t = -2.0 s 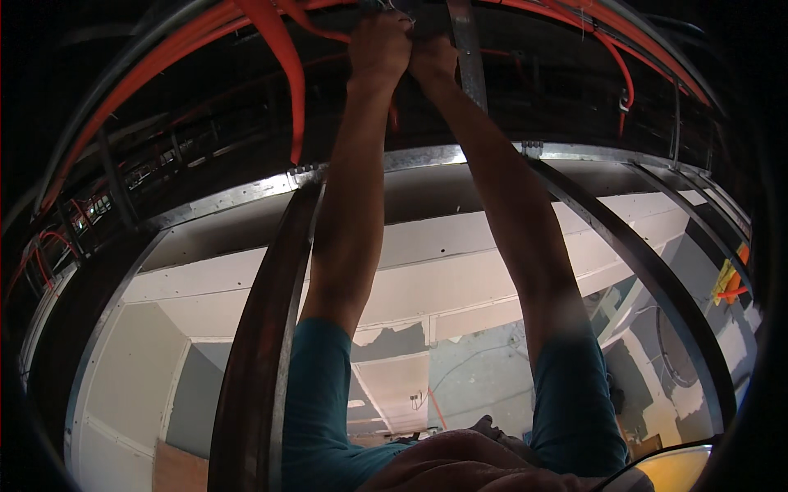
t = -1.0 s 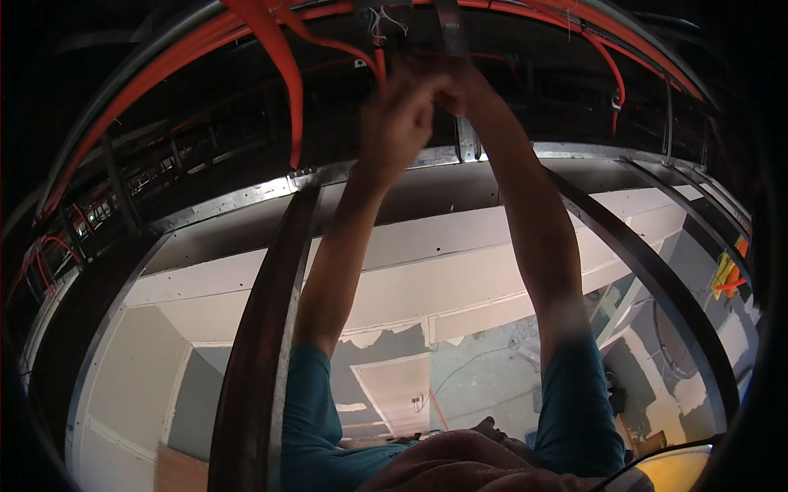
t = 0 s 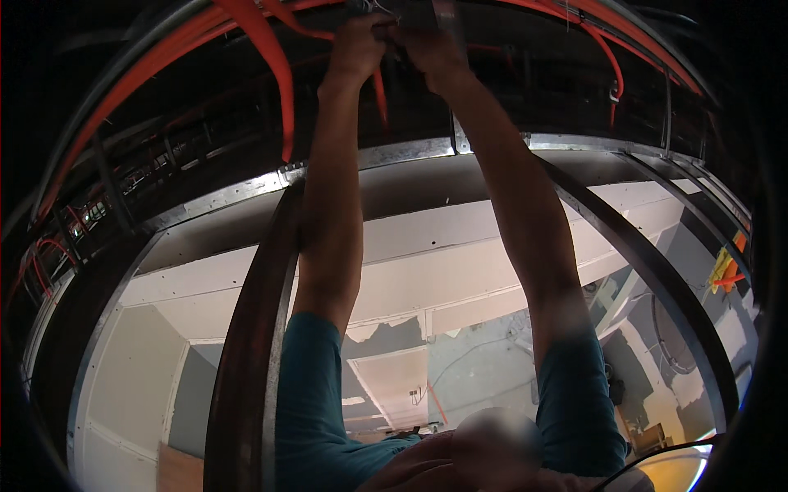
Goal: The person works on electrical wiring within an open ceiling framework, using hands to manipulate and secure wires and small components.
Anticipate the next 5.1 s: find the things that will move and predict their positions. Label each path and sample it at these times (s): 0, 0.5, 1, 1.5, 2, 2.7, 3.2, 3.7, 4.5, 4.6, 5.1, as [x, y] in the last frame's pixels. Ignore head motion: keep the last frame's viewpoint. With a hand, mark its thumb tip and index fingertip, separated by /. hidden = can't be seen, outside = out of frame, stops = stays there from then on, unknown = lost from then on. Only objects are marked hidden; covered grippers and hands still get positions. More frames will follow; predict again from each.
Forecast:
dark-handled pliers: [393, 44] [386, 39] [391, 56] [387, 44] [399, 46] [414, 48] [393, 53] [409, 56] [393, 49] [398, 51] [392, 46]
left hand: [385, 36]/[396, 22] [380, 37]/[393, 22] [371, 40]/[387, 23] [370, 38]/[389, 21] [379, 31]/[392, 16] [393, 29]/[403, 12] [425, 100]/[443, 90] [384, 31]/[392, 8] [380, 39]/[390, 25] [379, 41]/[391, 26] [375, 36]/[383, 17]
right hand: [389, 32]/[398, 44] [396, 44]/[403, 57] [393, 43]/[396, 57] [382, 33]/[398, 36] [385, 25]/[405, 31] [414, 48]/[419, 41] [406, 49]/[397, 49] [429, 14]/[411, 15] [391, 45]/[404, 50] [392, 43]/[408, 49] [386, 31]/[407, 46]

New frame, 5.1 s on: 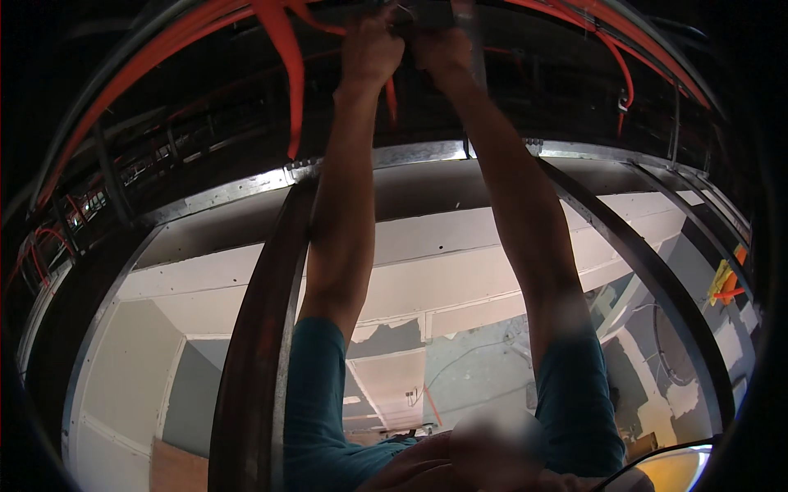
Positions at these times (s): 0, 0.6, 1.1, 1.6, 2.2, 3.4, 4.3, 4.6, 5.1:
left hand: [395, 29]/[404, 10] [403, 21]/[412, 14] [435, 92]/[467, 81] [396, 28]/[405, 5] [397, 30]/[407, 18] [397, 19]/[398, 4] [389, 24]/outside [390, 25]/outside [396, 24]/[403, 5]
right hand: [406, 25]/[426, 42] [415, 47]/[424, 46] [428, 26]/[415, 31] [416, 30]/[422, 28] [406, 39]/[409, 47] [428, 52]/[434, 44] [413, 26]/[404, 21] [411, 25]/[404, 16] [406, 27]/[393, 13]

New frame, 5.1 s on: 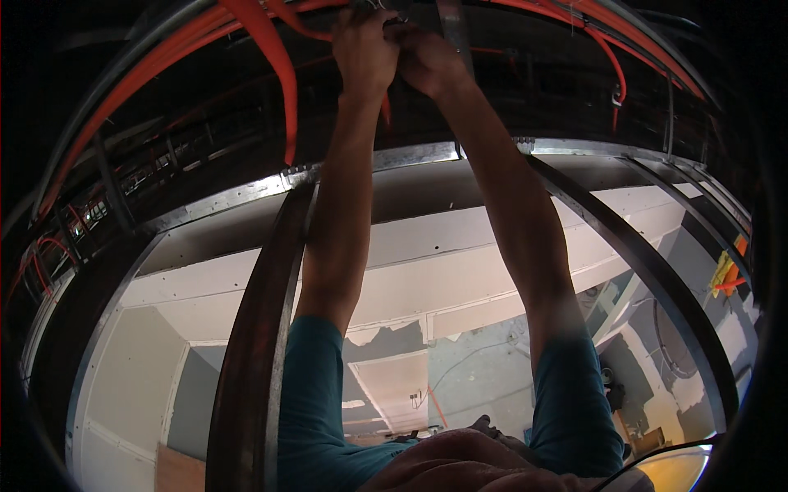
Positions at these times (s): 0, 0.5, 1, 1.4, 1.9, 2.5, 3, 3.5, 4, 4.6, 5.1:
bunch of thin white and dark wires: [380, 6] [383, 14] [382, 15] [392, 18] [398, 21] [391, 19] [401, 17] [392, 17] [382, 18] [399, 22] [403, 25]
dark-handled pliers: hidden [398, 43] [393, 54] [392, 59] [400, 59] [393, 50] [400, 55] [408, 60] [396, 58] [390, 66] [397, 61]
left hand: [382, 30]/[388, 12] [413, 78]/[426, 73] [374, 29]/[377, 24] [386, 29]/[390, 34] [393, 18]/[395, 24] [371, 34]/[387, 24] [383, 19]/[390, 15] [393, 26]/[400, 13] [382, 55]/[386, 45] [402, 25]/[395, 27] [383, 27]/[392, 26]
right hand: [392, 33]/[379, 20] [406, 28]/[395, 35] [387, 37]/[393, 54] [391, 52]/[395, 59] [393, 41]/[398, 53] [384, 37]/[398, 50] [389, 29]/[408, 41] [409, 53]/[414, 50] [391, 36]/[386, 43] [390, 53]/[389, 61] [393, 50]/[400, 63]

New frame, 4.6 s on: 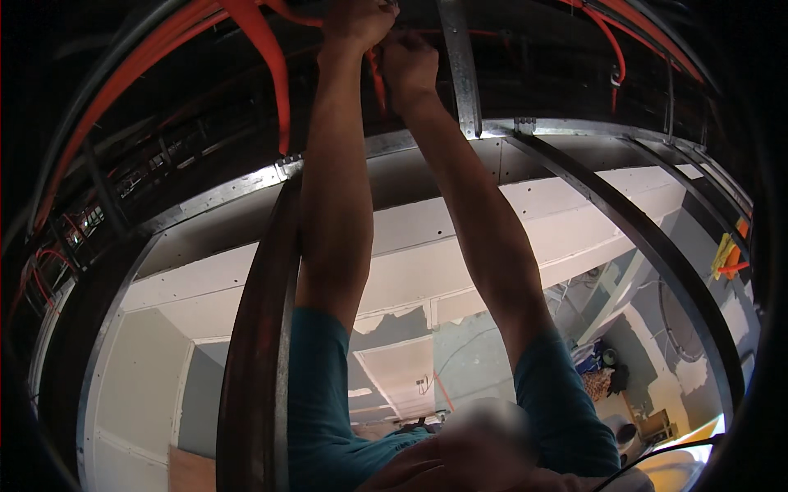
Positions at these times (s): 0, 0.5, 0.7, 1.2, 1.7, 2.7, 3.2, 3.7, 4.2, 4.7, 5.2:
bunch of thin white and dark wires: [393, 5] [396, 7] [397, 3] [390, 3] [389, 3] [364, 1] [387, 7] [394, 3] [392, 8] [390, 5] [396, 7]
dark-handled pliers: [385, 49] [392, 44] [394, 35] hidden hidden [380, 37] [382, 43] [386, 50] [390, 65] hidden hidden
left hand: [395, 7]/[388, 9] [377, 10]/[385, 9] [371, 11]/[385, 9] [372, 5]/outside [372, 10]/[379, 6] [368, 70]/[373, 64] [367, 4]/[368, 8] [391, 5]/[388, 9] [379, 8]/[388, 9] [372, 14]/[383, 8] [376, 15]/[390, 8]
right hand: [385, 36]/[384, 44] [388, 33]/[395, 46] [388, 25]/[399, 32] [383, 15]/[398, 15] [382, 17]/[401, 21] [375, 13]/[369, 23] [378, 33]/[383, 32] [378, 37]/[379, 45] [389, 49]/[387, 56] [405, 23]/[414, 25] [400, 28]/[414, 19]

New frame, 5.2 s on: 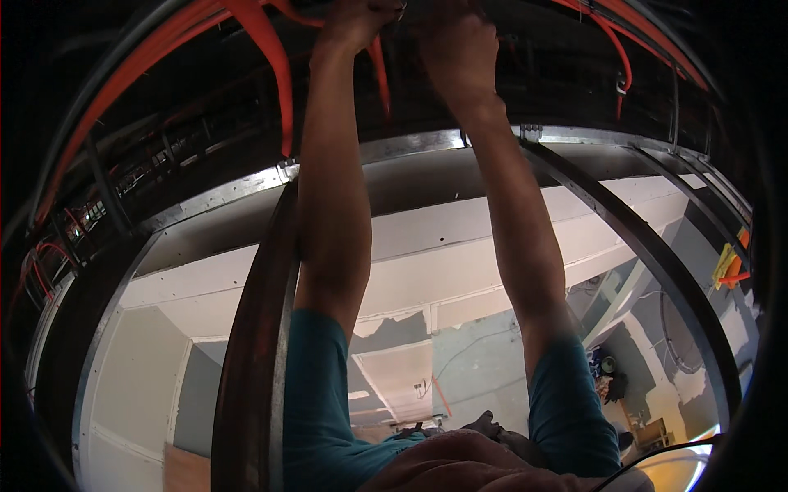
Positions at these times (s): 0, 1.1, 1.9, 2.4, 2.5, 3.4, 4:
bunch of thin white and dark wires: [400, 9] [396, 1] [398, 2] [394, 7] [394, 5] outside [394, 2]
left hand: [379, 16]/[394, 9] [397, 4]/[390, 7] [372, 15]/[392, 10] [371, 17]/[390, 5] [371, 15]/[386, 1] [385, 64]/[397, 56] [382, 18]/[373, 24]
right hand: [403, 30]/[418, 21] [389, 26]/[394, 32] [395, 25]/[407, 28] [386, 20]/[413, 24] [386, 18]/[419, 21] [387, 21]/[383, 27] [379, 35]/[385, 38]

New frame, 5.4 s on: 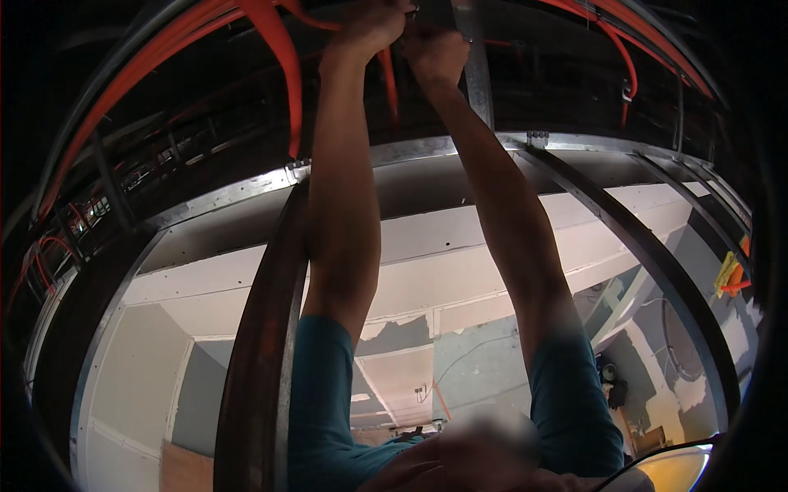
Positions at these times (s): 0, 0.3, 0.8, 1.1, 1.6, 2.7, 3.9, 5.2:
bunch of thin white and dark wires: [411, 9] [405, 10] [398, 4] [393, 7] [410, 11] [406, 11] [400, 9] [413, 9]
dark-handled pliers: [408, 39] [410, 42] [412, 47] [416, 56] [407, 52] [408, 46] [422, 53] [415, 38]
left hand: outside [395, 13]/[398, 8] [391, 25]/[400, 14] [400, 61]/[410, 51] [389, 17]/[400, 9] [378, 26]/[397, 6] [402, 36]/[410, 29] [388, 27]/[403, 10]
right hand: [401, 26]/[414, 31] [396, 24]/[418, 35] [408, 37]/[411, 39] [401, 26]/[398, 32] [396, 40]/[399, 40] [407, 22]/[410, 24] [419, 7]/[400, 21] [409, 29]/[422, 25]

